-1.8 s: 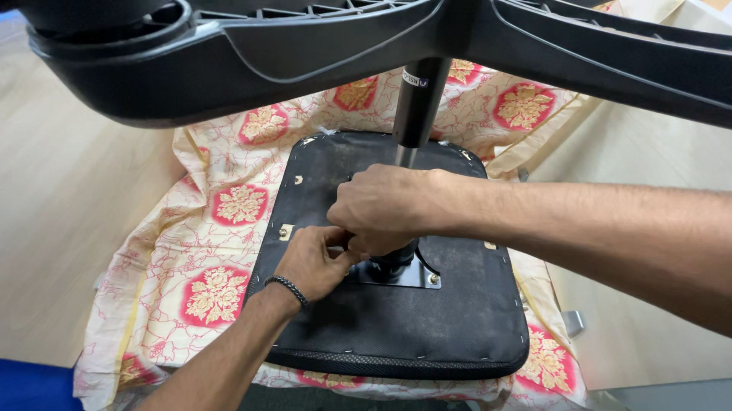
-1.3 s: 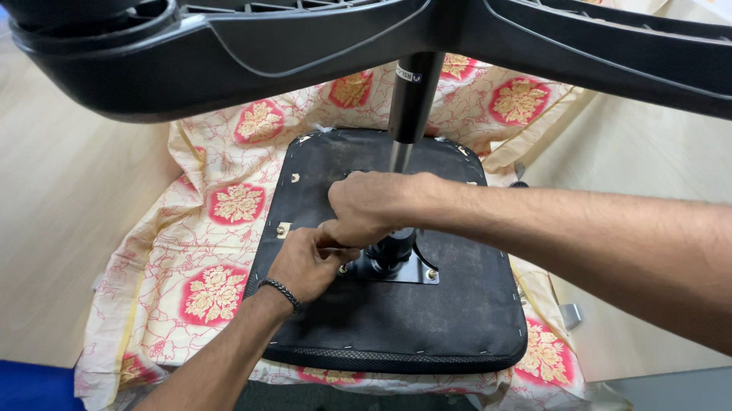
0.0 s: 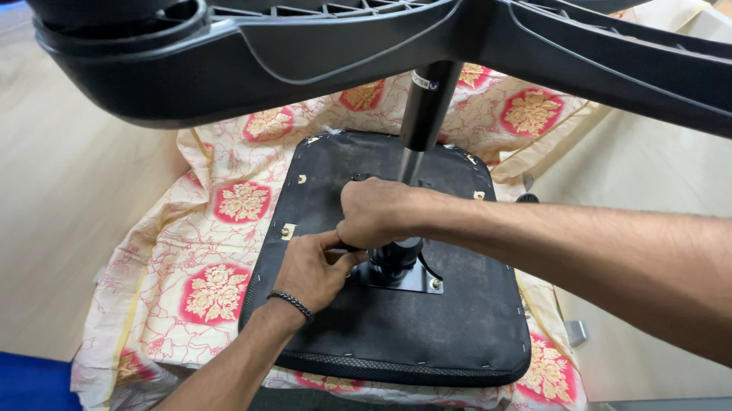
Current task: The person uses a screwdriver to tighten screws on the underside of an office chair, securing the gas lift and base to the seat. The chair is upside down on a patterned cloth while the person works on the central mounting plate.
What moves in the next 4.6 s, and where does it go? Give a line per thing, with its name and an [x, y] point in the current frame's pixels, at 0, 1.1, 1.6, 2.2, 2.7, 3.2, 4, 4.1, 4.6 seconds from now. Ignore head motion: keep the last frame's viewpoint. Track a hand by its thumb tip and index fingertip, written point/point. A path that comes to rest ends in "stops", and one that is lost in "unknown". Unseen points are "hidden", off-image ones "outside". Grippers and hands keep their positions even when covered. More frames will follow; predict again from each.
red and black screwdriver: [347, 247] [357, 241] [345, 250] [354, 239] [364, 243] [348, 246] [345, 250] [354, 242] [340, 252]
right hand: [351, 232]/[377, 238] [365, 249]/[375, 237] [344, 238]/[382, 243] [355, 223]/[384, 227] [365, 255]/[381, 236] [356, 245]/[395, 243] [354, 253]/[389, 236] [357, 261]/[371, 235] [342, 238]/[373, 239]

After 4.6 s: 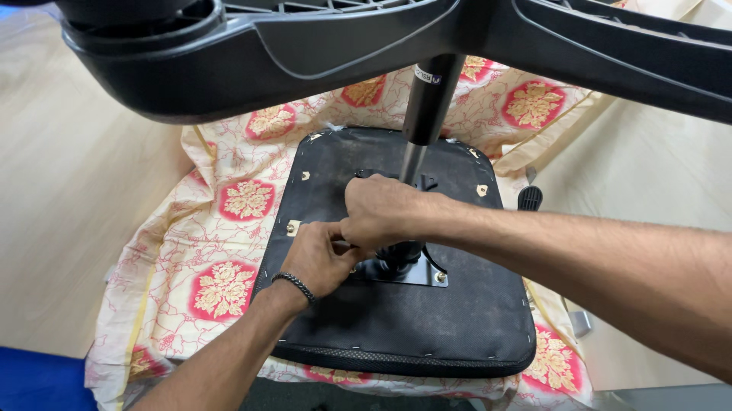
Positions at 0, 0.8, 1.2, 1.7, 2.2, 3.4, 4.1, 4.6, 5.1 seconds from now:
red and black screwdriver: [343, 245] [351, 242] [359, 238] [351, 241] [343, 243] hidden [360, 257] [471, 247] [499, 264]
left hand: [368, 254]/[367, 243] [370, 252]/[369, 242] [370, 257]/[366, 242] [371, 251]/[359, 240] [368, 248]/[358, 246] [349, 265]/[348, 263] [349, 270]/[348, 262] [353, 291]/[348, 274] [405, 307]/[398, 286]
right hand: [345, 232]/[375, 232] [348, 228]/[388, 230] [363, 239]/[369, 232] [357, 240]/[372, 240] [356, 242]/[374, 233] [361, 241]/[359, 240] [372, 255]/[385, 240] [473, 253]/[494, 244] [503, 269]/[515, 262]

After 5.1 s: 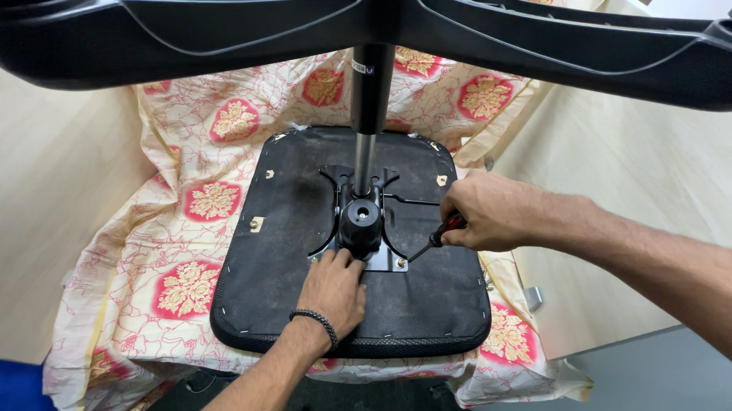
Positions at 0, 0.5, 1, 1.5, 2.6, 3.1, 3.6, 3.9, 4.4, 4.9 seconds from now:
red and black screwdriver: [438, 236] [439, 240] [438, 245] [436, 247] [433, 246] [436, 237] [433, 246] [423, 247] [434, 247] [437, 236]
left hand: [362, 288]/[357, 270] [393, 307]/[399, 265] [388, 311]/[398, 266] [390, 277]/[396, 253] [392, 273]/[400, 256] [396, 275]/[400, 258] [397, 276]/[402, 260] [395, 281]/[403, 252] [391, 270]/[402, 257] [398, 282]/[403, 258]
right hand: [440, 241]/[454, 234] [448, 245]/[450, 235] [446, 253]/[447, 241] [441, 255]/[462, 246] [449, 253]/[469, 245] [440, 242]/[455, 236] [434, 248]/[469, 244] [448, 252]/[456, 246] [440, 250]/[455, 249] [444, 235]/[463, 228]

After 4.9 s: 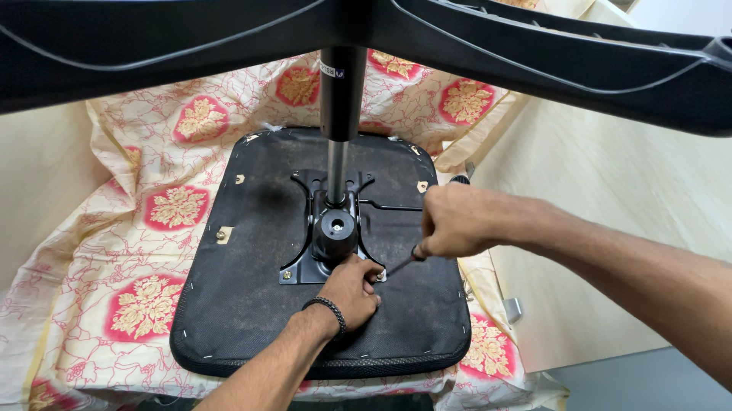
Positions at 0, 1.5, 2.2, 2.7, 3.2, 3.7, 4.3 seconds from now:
red and black screwdriver: [415, 255] [427, 262] [426, 263] [414, 258] [398, 268] [418, 252] [404, 254]
left hand: [376, 299]/[381, 273] [360, 281]/[314, 266] [375, 310]/[375, 277] [358, 303]/[375, 274] [371, 298]/[379, 274] [387, 273]/[381, 275] [379, 277]/[372, 273]
right hand: [422, 255]/[442, 246] [434, 268]/[440, 262] [434, 267]/[434, 261] [422, 262]/[447, 258] [437, 270]/[443, 264] [405, 235]/[428, 258] [406, 254]/[441, 260]

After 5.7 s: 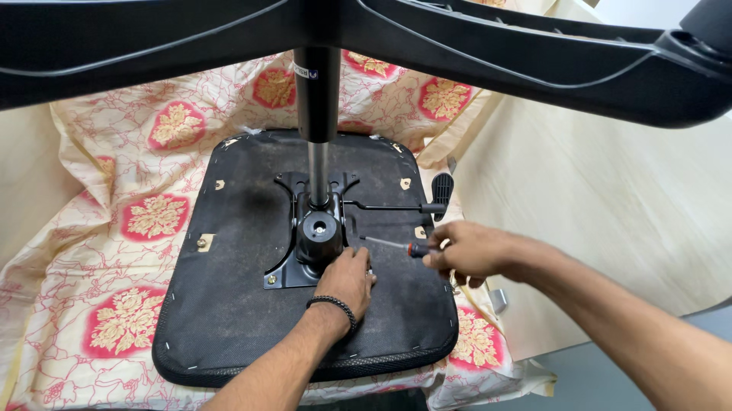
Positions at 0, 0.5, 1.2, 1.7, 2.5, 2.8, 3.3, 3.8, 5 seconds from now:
red and black screwdriver: [414, 249] [414, 281] [408, 263] [405, 257] [378, 267] [383, 262] [394, 253] [412, 298] [455, 269]
left hand: [372, 277]/[363, 266] [362, 299]/[363, 279] [356, 303]/[362, 278] [355, 303]/[360, 277] [359, 293]/[363, 276] [361, 288]/[362, 276] [366, 299]/[361, 276] [368, 296]/[375, 289] [424, 338]/[417, 318]
right hand: [424, 262]/[432, 266] [426, 286]/[438, 289] [421, 271]/[425, 264] [422, 264]/[418, 257] [404, 263]/[417, 257] [399, 260]/[415, 251] [405, 262]/[425, 248] [408, 319]/[414, 314] [455, 286]/[454, 279]

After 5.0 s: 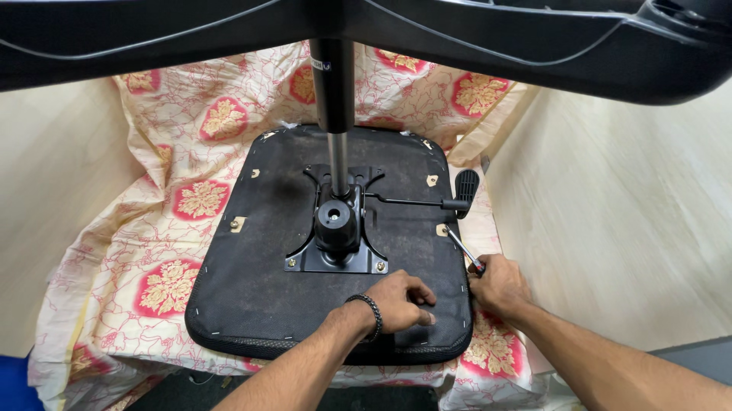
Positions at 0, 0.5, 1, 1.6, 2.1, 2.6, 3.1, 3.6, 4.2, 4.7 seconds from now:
red and black screwdriver: [475, 261] [475, 260] [488, 245] [415, 160] [403, 138] [398, 144] [391, 145] [388, 149] [404, 141] [395, 137]
small metal screw: hidden hidden hidden [388, 174] [388, 161] [374, 166] [371, 170] [369, 168] stops
left hand: [432, 324]/[429, 306] [434, 324]/[431, 307] [423, 297]/[424, 287] [387, 207]/[385, 181] [385, 169]/[379, 163] [387, 203]/[384, 196] [391, 214]/[381, 202] [389, 214]/[379, 204] [385, 217]/[382, 196] [386, 217]/[376, 195]
right hand: [473, 278]/[474, 272] [477, 279]/[478, 283] [474, 253]/[483, 259] [395, 172]/[398, 170] [385, 162]/[390, 164] [377, 162]/[379, 164] [371, 165]/[378, 171] [368, 163]/[384, 167] [412, 150]/[412, 135] [404, 140]/[404, 130]

